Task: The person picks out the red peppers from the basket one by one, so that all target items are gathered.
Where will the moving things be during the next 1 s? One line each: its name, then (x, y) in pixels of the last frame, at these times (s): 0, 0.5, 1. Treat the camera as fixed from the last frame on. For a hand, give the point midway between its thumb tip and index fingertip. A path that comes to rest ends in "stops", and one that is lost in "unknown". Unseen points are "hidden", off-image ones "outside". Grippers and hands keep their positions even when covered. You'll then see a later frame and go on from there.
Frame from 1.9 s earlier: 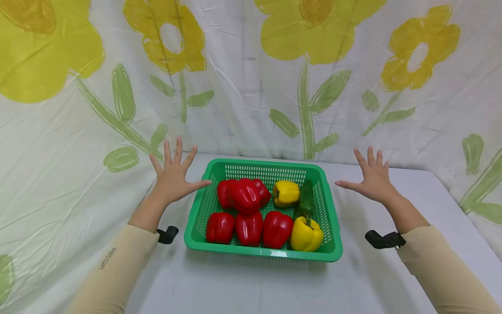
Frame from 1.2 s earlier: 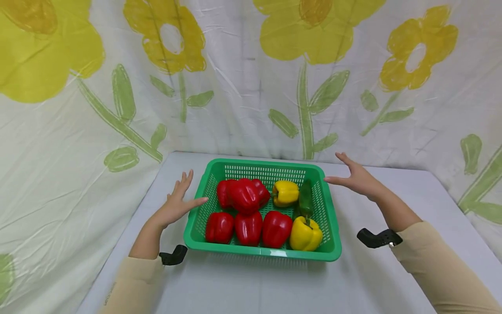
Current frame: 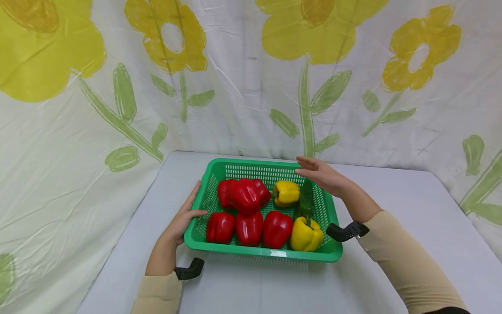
right hand: (295, 165) (276, 168) (258, 179)

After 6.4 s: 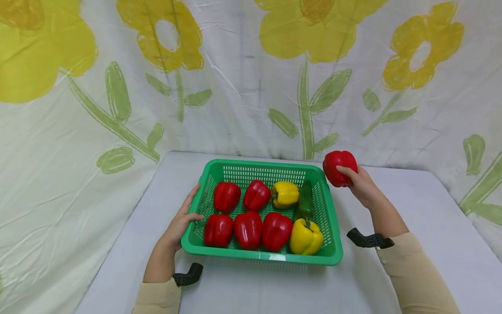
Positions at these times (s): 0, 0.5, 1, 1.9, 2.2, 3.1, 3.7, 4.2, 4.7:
red bell pepper: (340, 168) (340, 176) (334, 186) (334, 188) (336, 188) (331, 187) stops
right hand: (335, 166) (337, 172) (330, 185) (333, 187) (336, 184) (339, 170) (318, 169) (293, 177) (276, 183)

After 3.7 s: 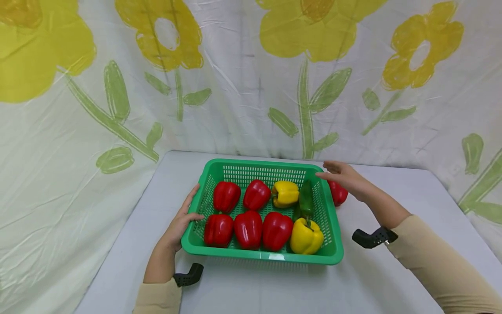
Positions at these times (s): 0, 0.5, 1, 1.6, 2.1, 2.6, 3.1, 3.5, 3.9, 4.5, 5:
red bell pepper: (256, 194) (256, 194) (256, 194) (256, 194) (253, 195) (254, 195) (253, 196) (253, 196) (254, 193) (264, 185) (283, 177)
right hand: (318, 169) (293, 176) (276, 183) (262, 190) (257, 191) (253, 189) (250, 193) (251, 193) (250, 188) (257, 181) (278, 173)

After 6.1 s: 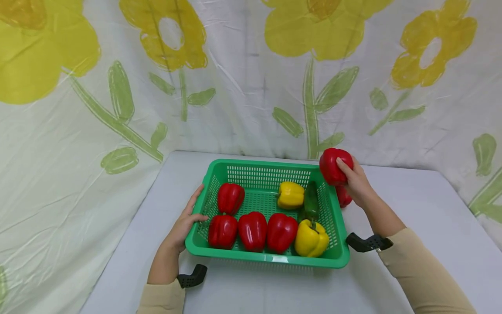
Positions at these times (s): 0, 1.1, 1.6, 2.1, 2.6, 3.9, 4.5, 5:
red bell pepper: (336, 167) (375, 183) (369, 190) stops
right hand: (334, 157) (375, 173) (373, 182) unknown

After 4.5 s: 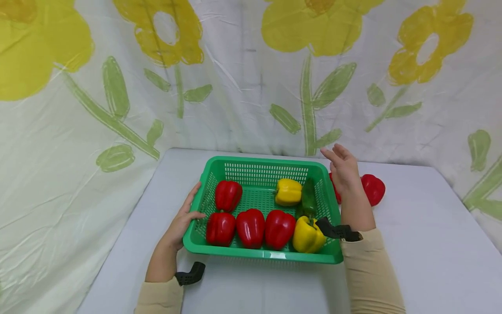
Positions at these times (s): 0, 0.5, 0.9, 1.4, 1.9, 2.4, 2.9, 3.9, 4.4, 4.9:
red bell pepper: (228, 195) (228, 195) (228, 195) (228, 195) (228, 195) (226, 195) (225, 194) (226, 191) (231, 186) (245, 180)
right hand: (327, 146) (294, 148) (268, 157) (242, 175) (233, 184) (225, 188) (220, 187) (220, 182) (225, 177) (234, 172)

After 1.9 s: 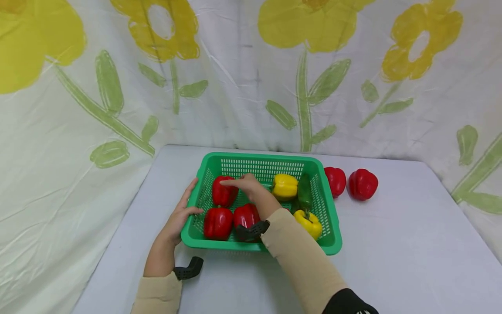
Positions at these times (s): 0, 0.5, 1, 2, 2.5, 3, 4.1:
red bell pepper: (224, 191) (223, 191) (222, 190) (223, 187) (228, 182) (242, 176) (292, 173)
right hand: (230, 180) (222, 184) (217, 183) (217, 179) (222, 174) (231, 168) (286, 162)

